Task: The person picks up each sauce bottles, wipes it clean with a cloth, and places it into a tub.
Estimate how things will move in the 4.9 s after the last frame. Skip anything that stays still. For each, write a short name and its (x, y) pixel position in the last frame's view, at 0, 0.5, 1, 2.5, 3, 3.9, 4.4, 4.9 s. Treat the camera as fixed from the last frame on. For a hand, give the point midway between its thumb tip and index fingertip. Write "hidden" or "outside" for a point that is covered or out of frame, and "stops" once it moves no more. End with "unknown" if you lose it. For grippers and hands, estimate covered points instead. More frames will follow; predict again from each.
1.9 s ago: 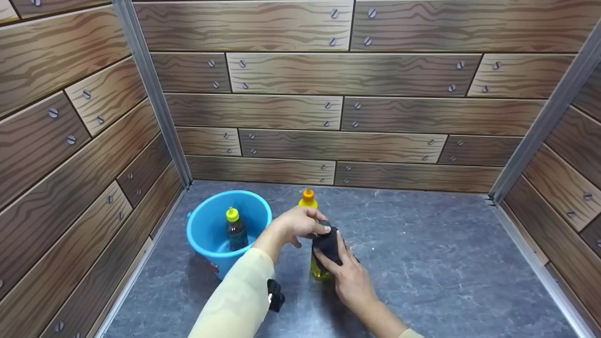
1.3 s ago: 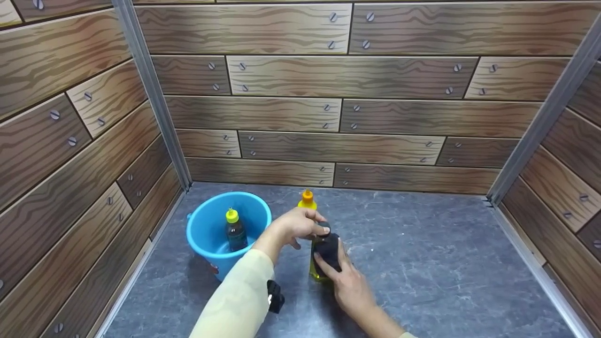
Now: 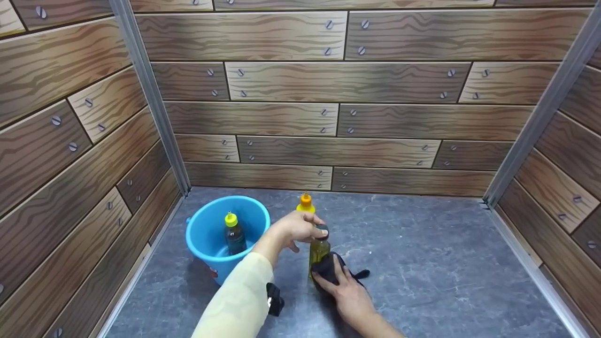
olive oil bottle with dark cap: (320, 255) (319, 258) (319, 259) (313, 251) (288, 219) (230, 211) (219, 230) (221, 230)
black cloth: (331, 272) (335, 280) (348, 282) (371, 280) stops
left hand: (334, 233) (335, 233) (335, 234) (326, 225) (293, 194) (223, 183) (225, 202) (229, 209)
right hand: (331, 286) (335, 291) (347, 291) (360, 285) stops

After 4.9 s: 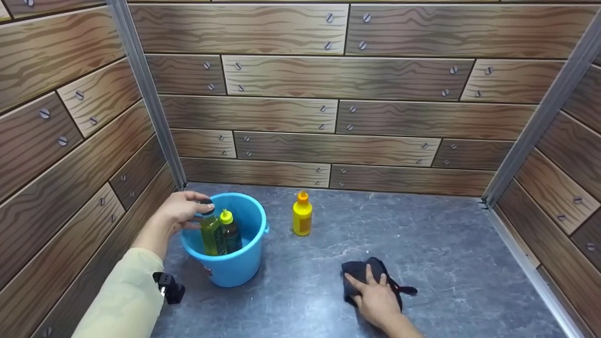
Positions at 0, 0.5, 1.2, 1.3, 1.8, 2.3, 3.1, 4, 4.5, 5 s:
yellow bottle with orange cap: (301, 215) (301, 215) (301, 215) (301, 215) (301, 215) (301, 215) (301, 215) (306, 212) (310, 219) (313, 238)
left hand: (224, 207) (230, 213) (229, 207) (229, 204) (241, 170) (293, 155) (317, 176) (315, 196) (321, 204) (327, 221)

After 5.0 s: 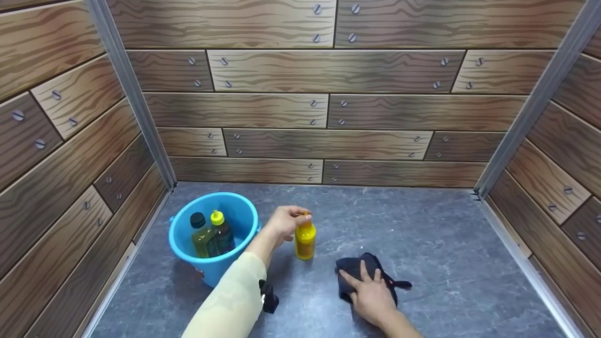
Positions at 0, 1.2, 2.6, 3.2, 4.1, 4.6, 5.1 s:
yellow bottle with orange cap: (304, 238) (307, 256) (302, 258) (301, 256) (302, 256) stops
black cloth: (362, 275) (358, 276) (319, 258) (315, 257) stops
left hand: (319, 218) (321, 235) stops
right hand: (353, 283) (356, 285) (320, 269) (317, 269) (317, 268) (318, 269) (317, 274)

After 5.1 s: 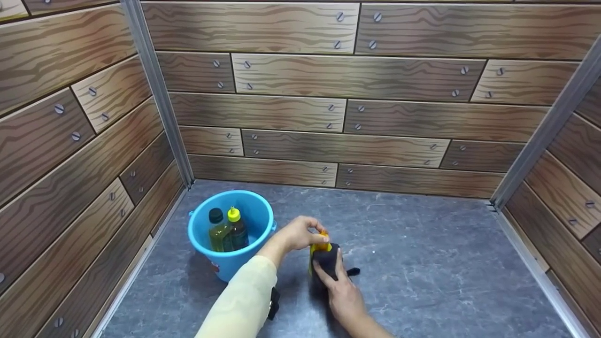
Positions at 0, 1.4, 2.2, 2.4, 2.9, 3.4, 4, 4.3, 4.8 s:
black cloth: (328, 263) (338, 281) (361, 270) (362, 268) (362, 269) (350, 268) (336, 259) (335, 257) (333, 255)
right hand: (329, 276) (333, 290) (361, 278) (363, 276) (363, 277) (351, 278) (337, 272) stops

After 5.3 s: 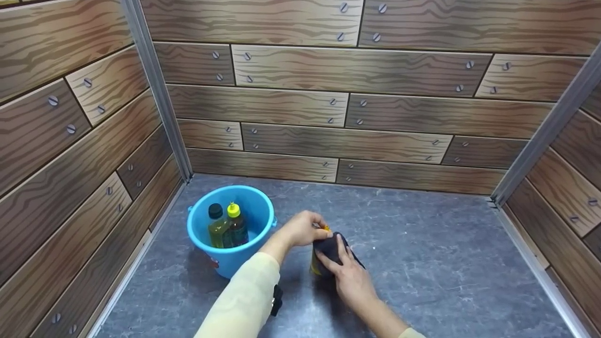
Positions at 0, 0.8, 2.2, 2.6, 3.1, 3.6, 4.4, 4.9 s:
black cloth: (332, 252) (331, 253) (330, 256) (330, 258) (336, 272) (338, 274) (341, 274) (348, 276)
right hand: (335, 265) (333, 266) (333, 269) (332, 270) (333, 283) (333, 284) (337, 285) (344, 284)

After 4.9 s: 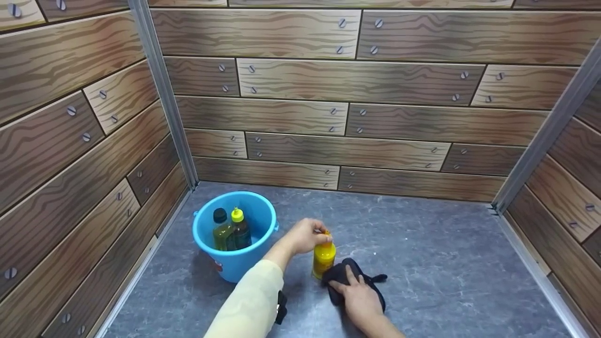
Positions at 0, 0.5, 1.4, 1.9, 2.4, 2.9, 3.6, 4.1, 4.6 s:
black cloth: (349, 281) (364, 275) (364, 273) (352, 271) (343, 264) (340, 260) (336, 258) stops
right hand: (345, 289) (368, 283) (367, 281) (355, 282) (345, 278) (342, 274) stops

